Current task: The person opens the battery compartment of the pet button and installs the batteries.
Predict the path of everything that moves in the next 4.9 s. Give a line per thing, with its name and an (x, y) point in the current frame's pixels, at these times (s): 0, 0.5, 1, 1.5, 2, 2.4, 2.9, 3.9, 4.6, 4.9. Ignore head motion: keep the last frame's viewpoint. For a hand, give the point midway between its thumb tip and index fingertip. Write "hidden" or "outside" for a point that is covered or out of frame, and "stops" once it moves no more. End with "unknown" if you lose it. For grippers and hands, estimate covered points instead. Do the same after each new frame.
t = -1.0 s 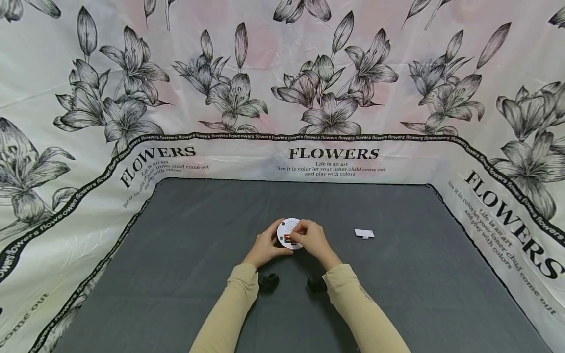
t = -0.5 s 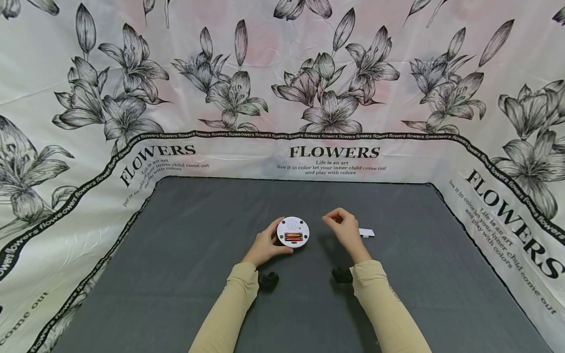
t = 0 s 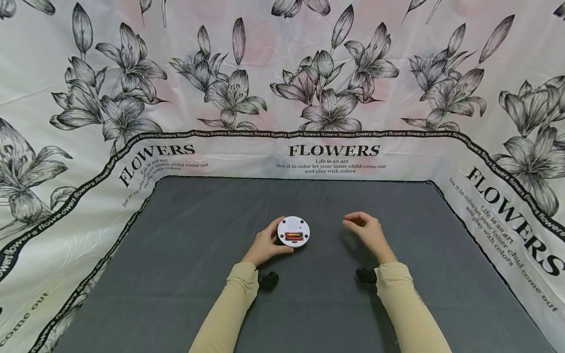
small white battery cover: (364, 231) (364, 231) (365, 230) (363, 232) (347, 228) (309, 232) (295, 236) stops
right hand: (348, 219) (361, 226) (366, 229) (364, 235) (349, 230) (310, 233) (298, 237) (296, 239) stops

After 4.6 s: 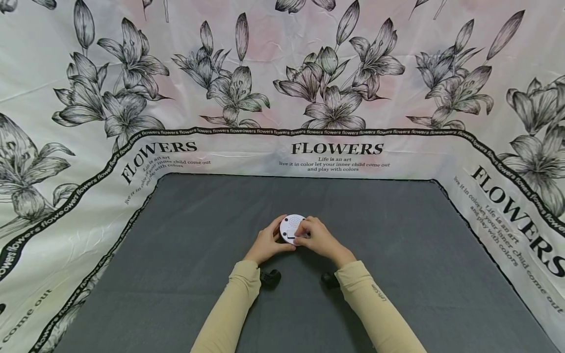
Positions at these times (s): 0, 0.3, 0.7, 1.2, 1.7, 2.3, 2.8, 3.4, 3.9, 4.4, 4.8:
round pink and white pet button: (294, 229) (294, 229) (295, 230) (296, 230) (296, 230) (296, 230) (296, 230) (298, 229) (300, 221) (304, 215) (305, 222)
left hand: (296, 230) (295, 230) (296, 229) (296, 230) (296, 230) (296, 230) (295, 230) (297, 229) (297, 219) (298, 217) (301, 220)
right hand: (300, 240) (300, 240) (302, 230) (308, 226) (306, 229) (307, 230) (306, 229) (311, 222) (313, 213) (316, 211) (314, 222)

